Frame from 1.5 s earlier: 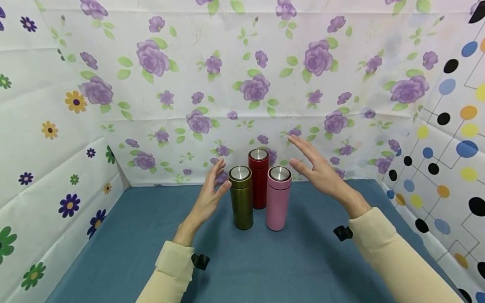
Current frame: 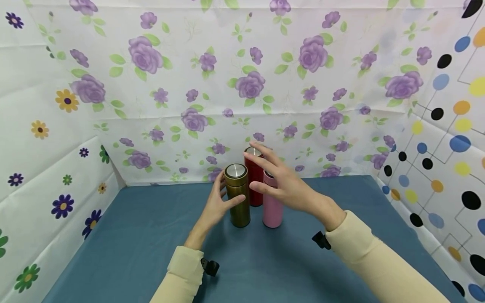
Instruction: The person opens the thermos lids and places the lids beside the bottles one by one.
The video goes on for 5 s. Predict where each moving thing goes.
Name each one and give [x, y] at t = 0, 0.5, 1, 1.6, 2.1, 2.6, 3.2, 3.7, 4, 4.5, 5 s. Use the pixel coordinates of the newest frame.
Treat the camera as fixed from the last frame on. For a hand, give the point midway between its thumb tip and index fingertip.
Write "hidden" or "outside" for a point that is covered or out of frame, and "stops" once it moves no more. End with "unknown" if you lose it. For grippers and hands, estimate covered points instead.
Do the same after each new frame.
olive green thermos: [239, 200] [239, 200] [239, 200] [239, 200] [238, 200] [239, 202] [241, 206] [251, 210] [255, 207] [264, 208] [266, 208]
olive green thermos lid with silver top: [236, 173] [236, 173] [236, 173] [236, 173] [235, 174] [237, 176] [242, 179] [251, 177] [255, 172] [265, 174] [267, 174]
left hand: [232, 180] [234, 181] [237, 185] [237, 186] [238, 187] [239, 187] [243, 192] [253, 192] [257, 190] [267, 191] [268, 193]
right hand: [245, 169] [238, 177] [234, 180] [233, 183] [234, 181] [235, 182] [241, 179] [247, 179] [252, 178] [257, 180] [258, 182]

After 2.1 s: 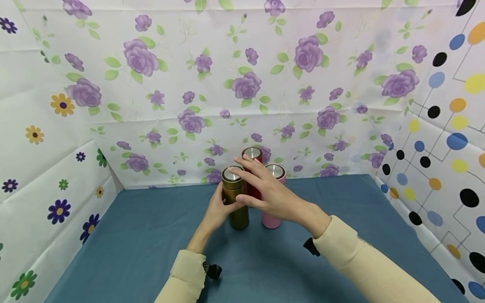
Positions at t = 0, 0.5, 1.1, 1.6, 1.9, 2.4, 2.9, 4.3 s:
olive green thermos: [236, 202] [237, 204] [239, 208] [248, 211] [253, 208] [262, 209] stops
olive green thermos lid with silver top: [233, 175] [234, 177] [239, 180] [248, 178] [252, 174] [261, 175] stops
left hand: [236, 188] [237, 189] [241, 194] [250, 194] [255, 191] [264, 193] [266, 194] [265, 198]
right hand: [231, 183] [233, 183] [238, 181] [244, 180] [249, 179] [254, 181] stops

